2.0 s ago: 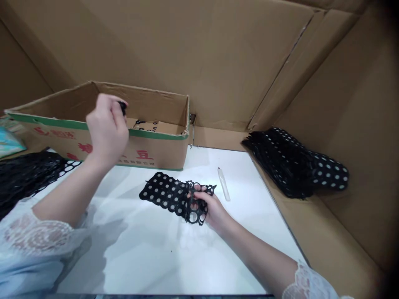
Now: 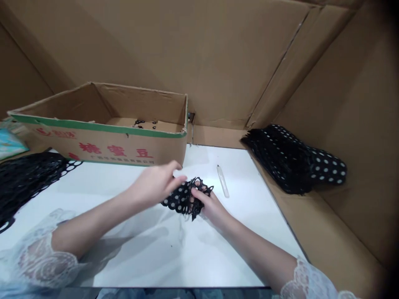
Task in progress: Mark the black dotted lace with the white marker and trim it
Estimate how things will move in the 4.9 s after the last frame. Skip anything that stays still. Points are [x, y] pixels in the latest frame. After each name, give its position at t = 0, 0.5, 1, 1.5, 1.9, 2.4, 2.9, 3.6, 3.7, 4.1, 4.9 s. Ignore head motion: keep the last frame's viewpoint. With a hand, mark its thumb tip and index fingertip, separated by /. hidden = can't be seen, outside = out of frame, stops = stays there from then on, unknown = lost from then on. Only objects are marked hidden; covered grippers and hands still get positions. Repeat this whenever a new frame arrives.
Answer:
black dotted lace piece: [185, 197] [178, 193] [185, 191] [176, 190] [183, 188] [181, 189] [182, 191] [179, 194] [179, 193] [186, 199] [177, 193]
left hand: [182, 174]/[178, 169] [185, 188]/[188, 190] [175, 174]/[178, 178] [125, 91]/[128, 91] [180, 189]/[175, 186] [180, 198]/[184, 197] [181, 198]/[180, 199] [134, 116]/[137, 112] [136, 117]/[138, 109] [191, 193]/[187, 193] [133, 126]/[135, 119]
right hand: [194, 188]/[192, 191] [190, 193]/[184, 190] [190, 191]/[192, 193] [192, 187]/[187, 194] [191, 188]/[187, 192] [190, 191]/[189, 191] [188, 193]/[190, 194] [188, 196]/[190, 196] [191, 193]/[193, 194] stops

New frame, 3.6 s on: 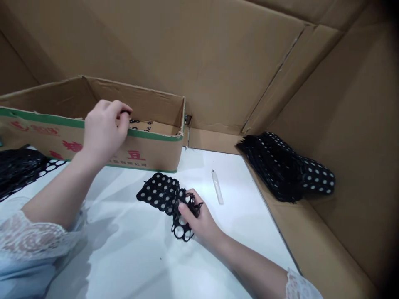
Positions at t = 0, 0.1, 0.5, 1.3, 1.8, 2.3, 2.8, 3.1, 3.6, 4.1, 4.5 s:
black dotted lace piece: [171, 201] [172, 200] [179, 206] [170, 200] [177, 203] [178, 210] [181, 211] [178, 203] [176, 203] [182, 204] [177, 202]
left hand: [127, 115]/[130, 111] [129, 117]/[132, 108] [184, 201]/[180, 200] [125, 126]/[127, 119] [183, 193]/[185, 189] [186, 196]/[184, 200] [184, 184]/[181, 192] [133, 123]/[141, 129] [141, 114]/[140, 112] [181, 195]/[179, 199] [123, 123]/[126, 118]
right hand: [182, 204]/[183, 203] [185, 200]/[186, 201] [183, 201]/[183, 204] [184, 198]/[183, 199] [182, 204]/[185, 194] [183, 209]/[187, 202] [190, 206]/[191, 197] [192, 202]/[194, 195] [183, 200]/[190, 193] [184, 199]/[192, 191] [186, 198]/[187, 196]

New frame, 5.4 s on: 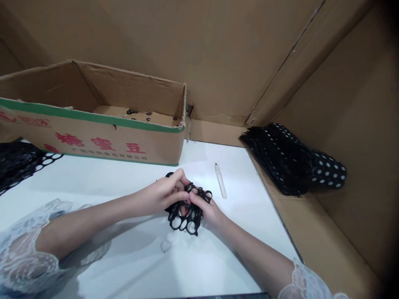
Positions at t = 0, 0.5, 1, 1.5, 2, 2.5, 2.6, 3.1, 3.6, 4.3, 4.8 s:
black dotted lace piece: [186, 207] [182, 200] [177, 204] [189, 202] [184, 201] [182, 201] [182, 201] [191, 199] [187, 199] [188, 204] [188, 193]
left hand: [190, 193]/[186, 191] [174, 165]/[174, 167] [91, 89]/[89, 81] [188, 195]/[184, 192] [181, 201]/[182, 200] [177, 195]/[179, 199] [175, 195]/[177, 201] [137, 136]/[147, 139] [123, 89]/[112, 72] [185, 187]/[185, 183] [179, 167]/[179, 171]
right hand: [189, 193]/[186, 201] [187, 195]/[186, 204] [187, 192]/[181, 202] [188, 189]/[187, 194] [185, 194]/[186, 198] [183, 198]/[186, 200] [181, 201]/[184, 202] [191, 191]/[192, 192] [189, 189]/[188, 194] [185, 196]/[185, 193] [191, 192]/[196, 188]

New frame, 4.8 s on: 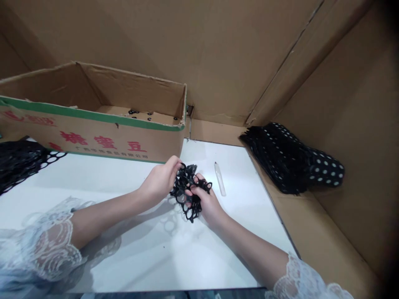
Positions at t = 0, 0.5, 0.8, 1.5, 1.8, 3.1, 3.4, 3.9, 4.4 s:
left hand: [179, 165]/[179, 169] [135, 110]/[144, 116] [118, 66]/[110, 74] [179, 183]/[177, 189] [91, 61]/[93, 61] unknown
right hand: [191, 189]/[196, 185] [197, 188]/[199, 180] [196, 182]/[191, 181] [194, 180]/[189, 181] [194, 181]/[187, 183] [189, 185]/[191, 186] [191, 183]/[189, 185] [188, 189]/[189, 184] [189, 188]/[194, 192]

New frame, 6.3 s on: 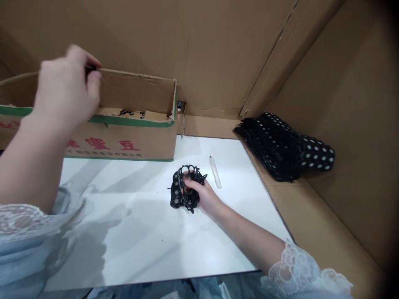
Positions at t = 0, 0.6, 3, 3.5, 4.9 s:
right hand: [185, 181]/[184, 177] [184, 181]/[182, 172] [183, 178]/[183, 179] [187, 178]/[186, 178] [187, 177]/[192, 175]

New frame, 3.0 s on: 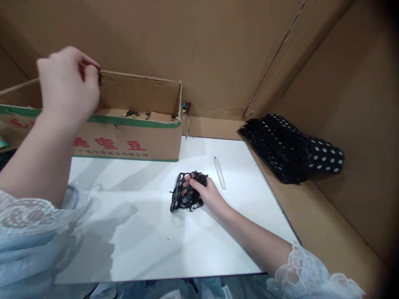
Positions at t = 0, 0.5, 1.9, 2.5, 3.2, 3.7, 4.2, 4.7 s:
black dotted lace piece: [188, 191] [190, 191] [192, 185] [194, 184] [193, 188] [190, 184] [191, 185] [195, 180]
left hand: [93, 69]/[98, 75] [193, 185]/[186, 185] unknown
right hand: [189, 178]/[188, 179] [193, 178]/[191, 178] [192, 177]/[197, 175] [194, 174]/[197, 172] [187, 183]/[195, 174] [186, 181]/[196, 174] [190, 182]/[189, 176] [193, 174]/[194, 170]

